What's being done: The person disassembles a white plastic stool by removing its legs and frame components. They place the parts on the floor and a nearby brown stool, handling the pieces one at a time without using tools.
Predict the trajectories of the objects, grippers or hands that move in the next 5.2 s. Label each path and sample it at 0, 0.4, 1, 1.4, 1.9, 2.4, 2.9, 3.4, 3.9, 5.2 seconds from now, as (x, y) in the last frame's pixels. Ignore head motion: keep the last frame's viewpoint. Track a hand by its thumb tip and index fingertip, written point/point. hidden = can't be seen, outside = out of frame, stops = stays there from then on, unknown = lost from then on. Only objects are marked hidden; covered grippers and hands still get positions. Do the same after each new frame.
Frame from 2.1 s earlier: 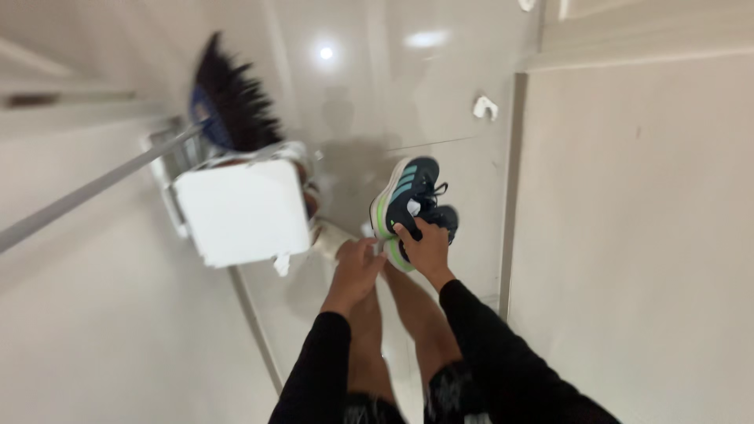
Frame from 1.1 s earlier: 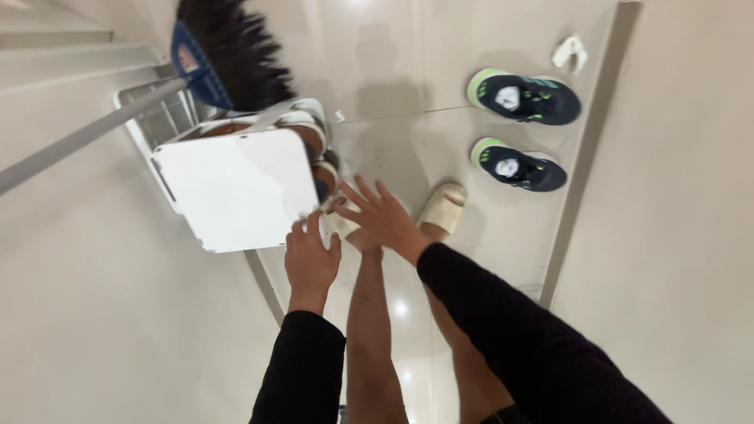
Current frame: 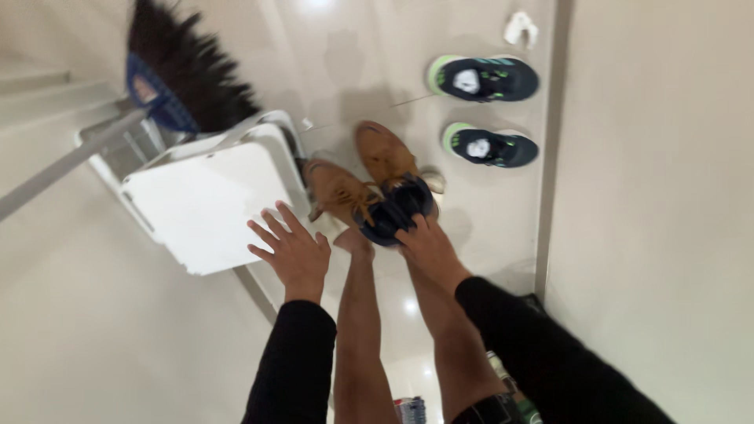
pair of brown lace-up shoes: (371, 188) (467, 213) (504, 191) stops
pair of dark gray slip-on shoes: (295, 157) (295, 157) (295, 157) (295, 157) (300, 154) (344, 162) (436, 231) (491, 294) (527, 257) hidden
white plastic tiered stool: (214, 200) (214, 200) (214, 200) (214, 200) (214, 200) (214, 200) (214, 200) (214, 200) (214, 200) (251, 200)
left hand: (321, 236)/(277, 203) (418, 253)/(408, 232) (394, 242)/(389, 220) (313, 224)/(277, 187) (309, 217)/(274, 183) (315, 222)/(274, 184) (378, 269)/(369, 238) (434, 319)/(430, 301) (430, 325)/(418, 317) (253, 362)/(249, 356)
right hand: (399, 248)/(401, 235) (458, 240)/(469, 241) (465, 218)/(476, 199) (365, 210)/(350, 198) (310, 176)/(304, 168) (380, 208)/(370, 205) (413, 280)/(424, 271) (469, 307)/(477, 306) (493, 281)/(491, 282) (295, 188)/(299, 184)

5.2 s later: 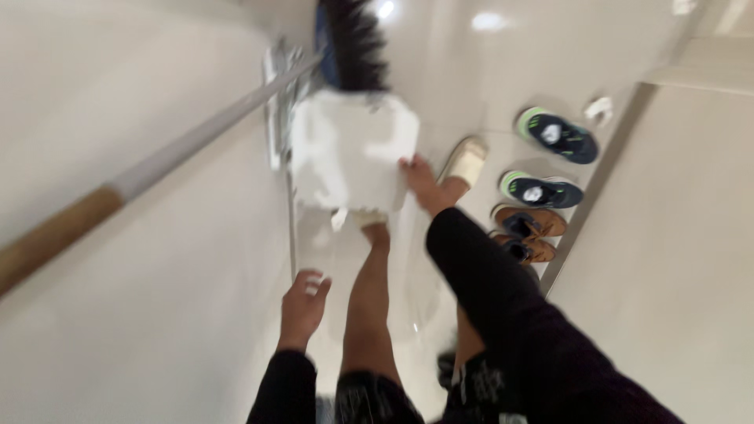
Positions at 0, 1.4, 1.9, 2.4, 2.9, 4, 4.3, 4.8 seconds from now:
white plastic tiered stool: (353, 151) outside hidden hidden hidden hidden hidden hidden

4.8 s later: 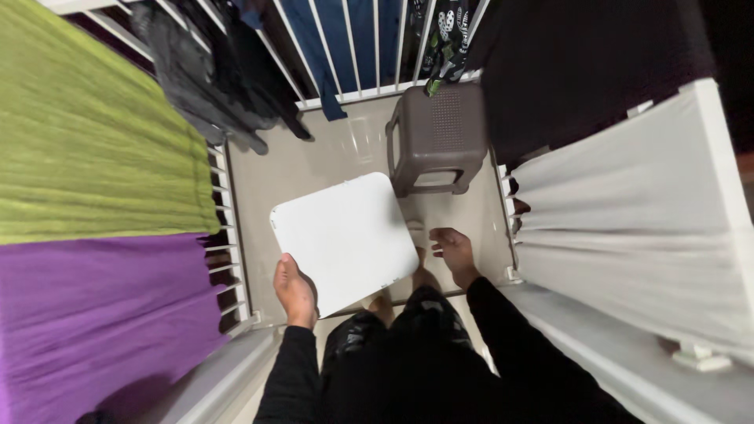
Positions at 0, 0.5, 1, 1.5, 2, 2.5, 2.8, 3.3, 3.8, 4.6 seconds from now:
white plastic tiered stool: (345, 243) (340, 212) (325, 232) (289, 274) (309, 335) (378, 357) (402, 349) (413, 360) (460, 411) (453, 410)
brown plastic stool: (437, 137) (437, 137) (455, 149) (387, 177) (323, 240) (322, 267) (313, 266) (308, 276) (341, 331) (352, 380)
left hand: (284, 258)/(301, 259) (296, 231)/(305, 230) (287, 253)/(298, 257) (252, 306)/(264, 307) (290, 390)/(308, 384) (389, 416)/(395, 398) (415, 410)/(421, 392) (434, 422)/(434, 404) outside outside/(497, 418)
right hand: (436, 233)/(432, 235) (442, 184)/(440, 191) (451, 148)/(441, 158) (385, 190)/(380, 199) (330, 233)/(336, 220) (326, 257)/(321, 245) (318, 256)/(319, 250) (312, 284)/(304, 254) (353, 360)/(329, 332) (335, 360)/(320, 353)

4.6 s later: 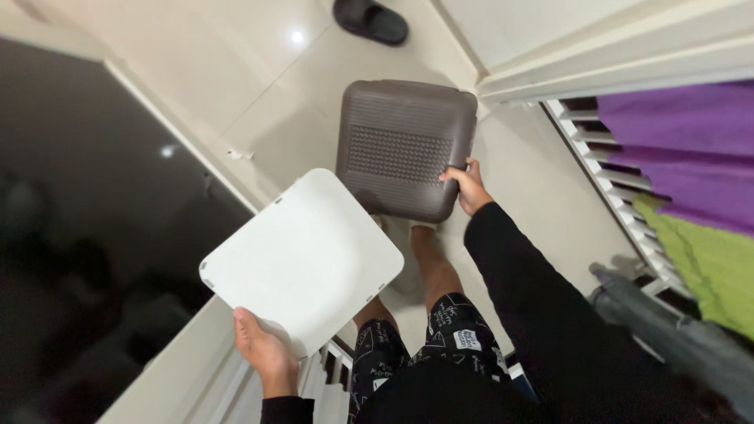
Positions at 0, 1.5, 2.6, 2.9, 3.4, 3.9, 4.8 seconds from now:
white plastic tiered stool: (302, 261) (424, 258) (609, 373) (570, 295) (586, 319) (724, 370) (647, 336)
brown plastic stool: (406, 150) (581, 258) outside hidden hidden hidden hidden
left hand: (238, 313)/(254, 296) (372, 243)/(376, 235) (545, 235)/(549, 246) (518, 191)/(527, 212) (510, 170)/(525, 199) (634, 374)/(639, 328) (585, 359)/(562, 323)
right hand: (446, 177)/(461, 159) (524, 269)/(549, 271) outside outside/(593, 400) outside/(579, 390) (588, 416)/(599, 390) (537, 389)/(569, 376)

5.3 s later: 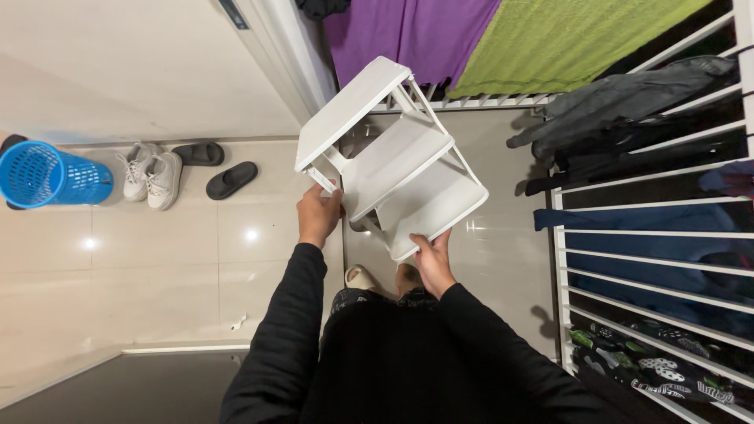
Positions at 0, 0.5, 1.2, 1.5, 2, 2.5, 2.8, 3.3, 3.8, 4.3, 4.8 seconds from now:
white plastic tiered stool: (391, 159) (365, 158) (387, 159) (397, 156) (406, 148) (417, 152) (409, 141) (406, 142) (410, 154) (367, 176) (379, 190)
small white plastic leg piece: (322, 180) (320, 195) (319, 192) (336, 226) (354, 237) (339, 215) (348, 208) (362, 195) (376, 183) (379, 190) (392, 182)
left hand: (339, 190)/(334, 184) (331, 202)/(321, 187) (338, 203)/(324, 180) (348, 233)/(341, 222) (366, 233)/(360, 227) (375, 207)/(357, 176) (375, 194)/(368, 167) (373, 193)/(369, 174) (371, 196)/(370, 185) (391, 198)/(386, 191) (398, 189)/(380, 201)
right hand: (413, 239)/(439, 213) (449, 224)/(443, 221) (447, 210)/(440, 206) (443, 203)/(437, 197) (447, 198)/(443, 200) (456, 193)/(478, 168) (376, 208)/(361, 166) (370, 200)/(384, 164) (371, 189)/(386, 169) (390, 180)/(401, 169) (401, 190)/(410, 171)

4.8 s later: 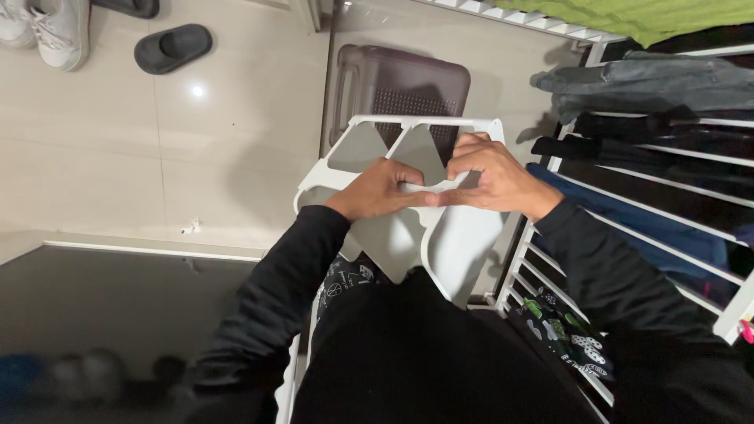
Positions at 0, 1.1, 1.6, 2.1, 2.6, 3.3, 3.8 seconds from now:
white plastic tiered stool: (406, 194) (430, 143) (425, 129) (471, 99) (437, 130) (442, 183) (459, 175)
left hand: (434, 202)/(401, 202) (444, 165)/(423, 181) (462, 176)/(441, 184) (485, 132)/(462, 118) (485, 163)/(450, 160) (475, 158)/(423, 163) (477, 153)/(434, 165)
right hand: (438, 208)/(455, 181) (443, 180)/(462, 180) (496, 137)/(519, 112) (497, 154)/(518, 116) (470, 188)/(490, 164) (481, 167)/(495, 161) (476, 158)/(512, 153)

